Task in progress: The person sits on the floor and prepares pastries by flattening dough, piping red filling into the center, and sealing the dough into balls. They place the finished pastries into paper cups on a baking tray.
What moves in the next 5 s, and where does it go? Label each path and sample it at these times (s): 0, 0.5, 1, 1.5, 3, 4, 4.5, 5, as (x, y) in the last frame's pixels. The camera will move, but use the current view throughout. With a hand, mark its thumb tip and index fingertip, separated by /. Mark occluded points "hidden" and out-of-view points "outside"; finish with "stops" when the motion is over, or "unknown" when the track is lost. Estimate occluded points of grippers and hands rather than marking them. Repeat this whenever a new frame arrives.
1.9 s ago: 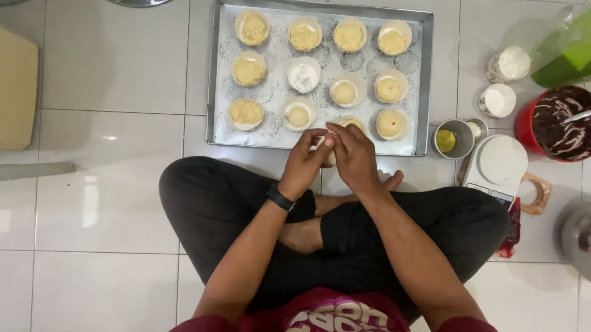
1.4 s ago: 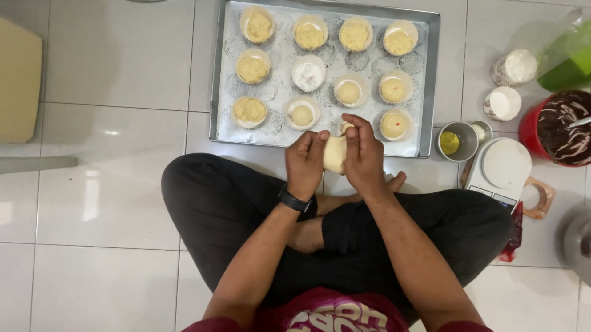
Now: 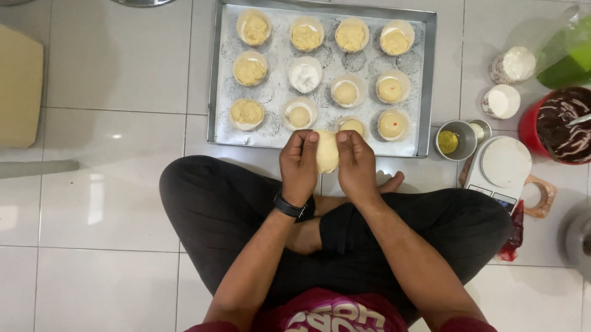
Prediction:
pale yellow dough piece: (326, 151) (334, 168) (332, 159) (327, 177) (322, 159) (327, 165) (335, 152) (319, 148)
left hand: (308, 134)/(317, 139) (334, 149)/(330, 154) (321, 141)/(325, 151) (335, 164)/(334, 156) (307, 140)/(316, 147) (318, 141)/(325, 149) (315, 148)/(321, 156) (299, 137)/(307, 143)
right hand: (348, 132)/(333, 143) (342, 142)/(342, 121) (345, 133)/(335, 144) (332, 153)/(325, 142) (349, 132)/(331, 140) (332, 144)/(329, 154) (365, 132)/(348, 140) (343, 139)/(332, 143)

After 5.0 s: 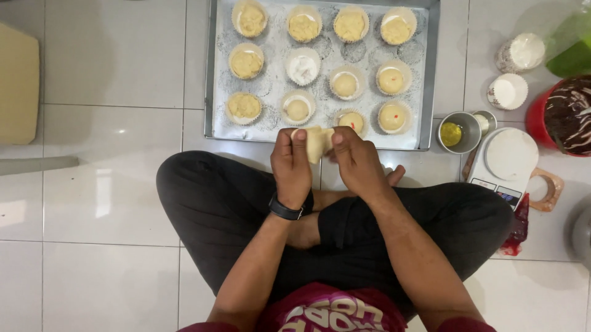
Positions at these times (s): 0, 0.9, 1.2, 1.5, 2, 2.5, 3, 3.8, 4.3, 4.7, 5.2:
pale yellow dough piece: (316, 143) (331, 152) (320, 153) (329, 164) (340, 155) (322, 165) (351, 158) (323, 163) (331, 162) (319, 168) (335, 166)
left hand: (295, 132)/(304, 138) (309, 131)/(326, 139) (302, 128)/(315, 144) (321, 134)/(327, 152) (321, 146)/(331, 148) (314, 133)/(322, 147) (329, 147)/(340, 148) (319, 139)/(309, 129) (314, 139)/(322, 147) (310, 137)/(319, 149) (318, 141)/(334, 153)
right hand: (340, 134)/(329, 137) (356, 128)/(343, 137) (355, 127)/(336, 129) (341, 130)/(335, 145) (364, 120)/(348, 136) (335, 137)/(328, 154) (374, 120)/(356, 140) (333, 142)/(328, 147) (345, 132)/(339, 148) (336, 144)/(322, 144) (341, 136)/(334, 152)

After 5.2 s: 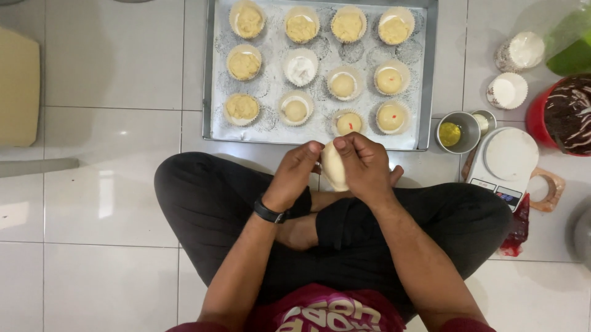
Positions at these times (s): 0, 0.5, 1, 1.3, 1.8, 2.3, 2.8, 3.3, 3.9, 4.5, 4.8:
pale yellow dough piece: (333, 166) (328, 165) (317, 148) (305, 149) (377, 183) (442, 201) (467, 202) (466, 199) (462, 191) (440, 188) (435, 185)
piping bag of red filling: (518, 226) (518, 226) (518, 226) (518, 226) (518, 226) (515, 232) (509, 226) (525, 230) (590, 261) (525, 223) (523, 220)
left hand: (317, 141)/(333, 153) (301, 133)/(316, 148) (296, 133)/(329, 143) (300, 139)/(310, 126) (385, 193)/(391, 153) (439, 205)/(456, 171) (465, 202)/(478, 174) (466, 199)/(478, 175) (465, 192)/(472, 166) (433, 194)/(451, 163) (426, 186)/(446, 160)
right hand: (339, 136)/(333, 152) (345, 130)/(339, 153) (309, 161)/(322, 162) (305, 207)/(302, 177) (421, 190)/(437, 165) (494, 259)/(527, 262) (491, 239)/(509, 245) (525, 250)/(538, 246) outside (568, 241)/(567, 215) (569, 236)/(570, 216)

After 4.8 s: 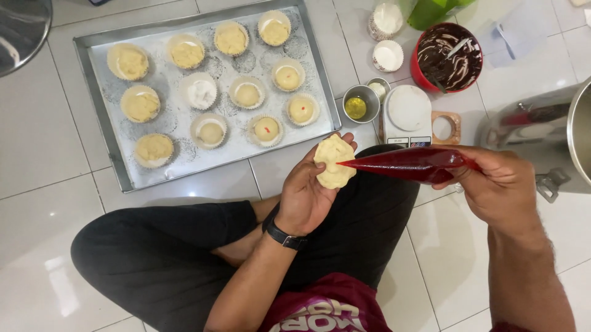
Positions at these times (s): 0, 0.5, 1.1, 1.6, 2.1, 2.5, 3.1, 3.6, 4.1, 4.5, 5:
pale yellow dough piece: (334, 161) (333, 160) (332, 160) (332, 159) (333, 161) (333, 160) (334, 161) (334, 161) (338, 161) (370, 156) (355, 158)
piping bag of red filling: (413, 164) (415, 159) (414, 156) (415, 160) (417, 152) (415, 157) (414, 160) (416, 162) (417, 160) (468, 172) (460, 169)
left hand: (325, 166)/(337, 136) (321, 161)/(335, 136) (320, 161)/(335, 135) (318, 159)/(334, 133) (318, 160)/(336, 136) (318, 159)/(335, 135) (318, 159)/(336, 136) (316, 158)/(335, 135) (322, 157)/(341, 136) (351, 153)/(372, 131) (337, 156)/(355, 131)
right hand: (447, 165)/(443, 148) (448, 159)/(444, 144) (448, 148)/(438, 141) (450, 151)/(442, 142) (452, 139)/(443, 136) (455, 154)/(441, 140) (452, 156)/(439, 145) (449, 150)/(444, 146) (450, 157)/(447, 148) (468, 186)/(477, 154) (462, 180)/(470, 175)

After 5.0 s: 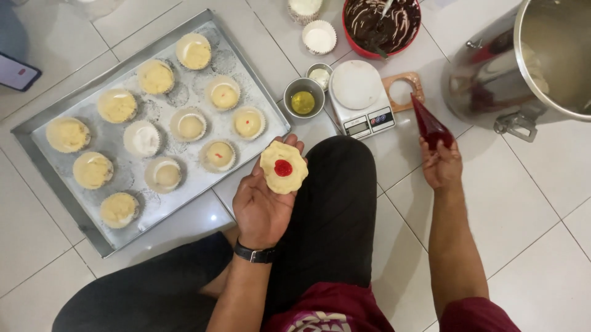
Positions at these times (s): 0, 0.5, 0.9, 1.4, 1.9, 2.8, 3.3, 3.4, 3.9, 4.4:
pale yellow dough piece: (284, 167) (285, 166) (280, 170) (211, 191) (191, 193) (195, 191) (196, 187) stops
piping bag of red filling: (432, 127) (417, 129) (411, 128) stops
left hand: (260, 173)/(277, 139) (263, 170)/(279, 139) (258, 176)/(275, 139) (199, 191)/(209, 159) (185, 202)/(188, 168) (197, 206)/(178, 171) (189, 195)/(183, 176) (188, 193)/(180, 177) (197, 198)/(181, 182) (190, 194)/(185, 180)
right hand: (438, 138)/(444, 130) (416, 146)/(435, 130) (374, 142)/(368, 134) (201, 177)/(198, 176) (205, 212)/(187, 182) (208, 183)/(202, 177) (209, 192)/(200, 179) (208, 199)/(197, 178) (199, 187)/(191, 182) (202, 187)/(203, 187)

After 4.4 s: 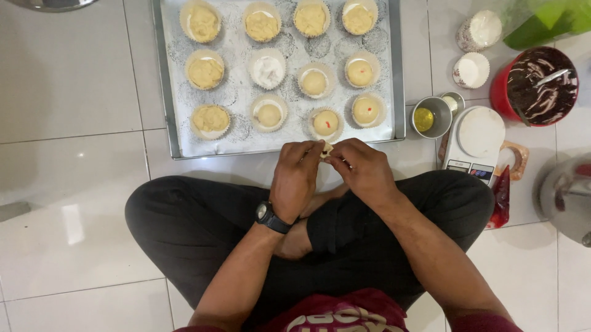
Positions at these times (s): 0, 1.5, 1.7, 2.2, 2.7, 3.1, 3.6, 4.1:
right hand: (330, 155)/(332, 155) (333, 156)/(329, 149) (333, 155)/(330, 148) (330, 160)/(326, 144) (340, 152)/(330, 147) (331, 155)/(325, 144) (333, 156)/(330, 148) (332, 150)/(336, 140)

